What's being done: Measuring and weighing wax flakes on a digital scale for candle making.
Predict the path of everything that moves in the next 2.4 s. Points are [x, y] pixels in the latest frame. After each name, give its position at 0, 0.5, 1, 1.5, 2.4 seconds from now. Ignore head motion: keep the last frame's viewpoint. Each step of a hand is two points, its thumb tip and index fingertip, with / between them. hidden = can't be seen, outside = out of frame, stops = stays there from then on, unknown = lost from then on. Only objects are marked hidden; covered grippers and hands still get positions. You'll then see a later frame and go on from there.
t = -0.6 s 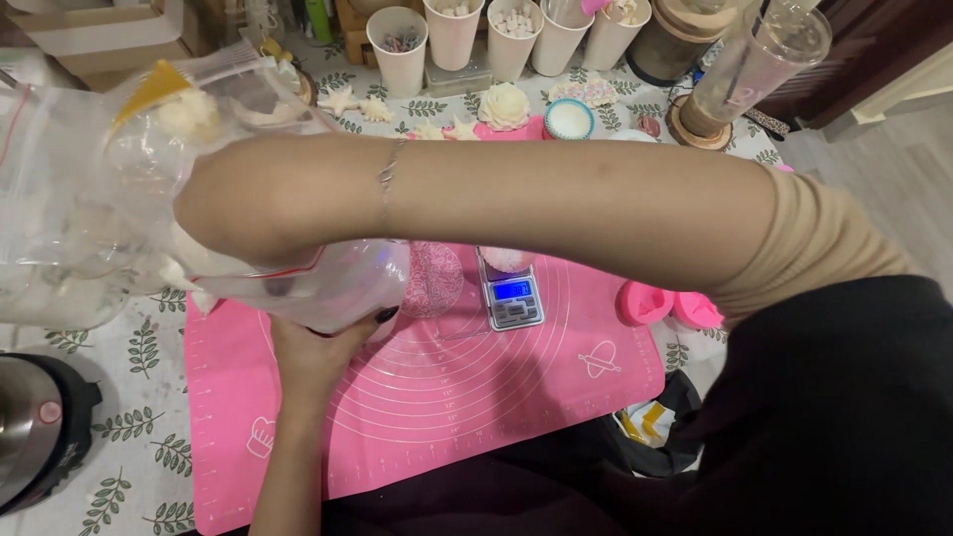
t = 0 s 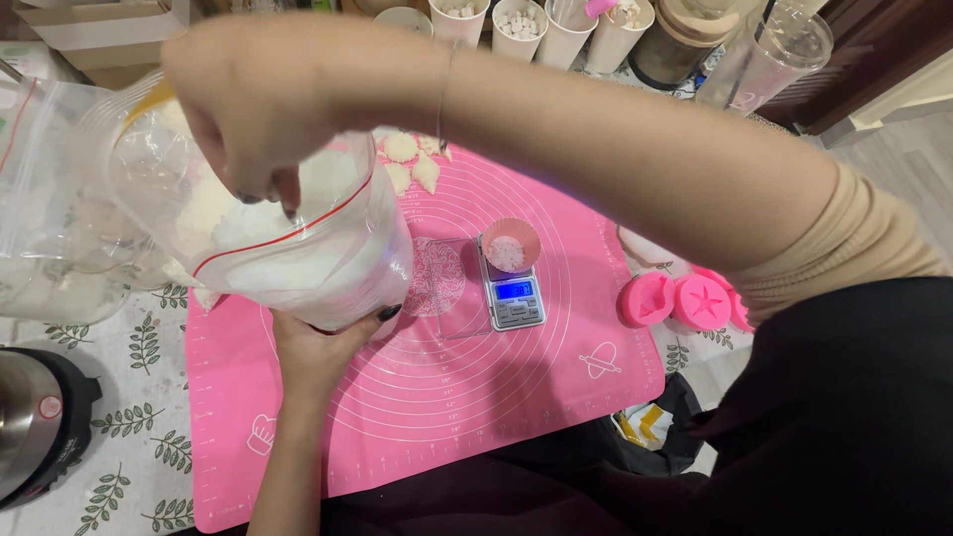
pinch of white wax flakes: [293, 217] [432, 232] [509, 240] [508, 250] hidden
right hand: [267, 184]/[266, 188] [427, 89]/[406, 88] [508, 236]/[507, 234] [524, 214]/[521, 216] [257, 225]/[261, 211]

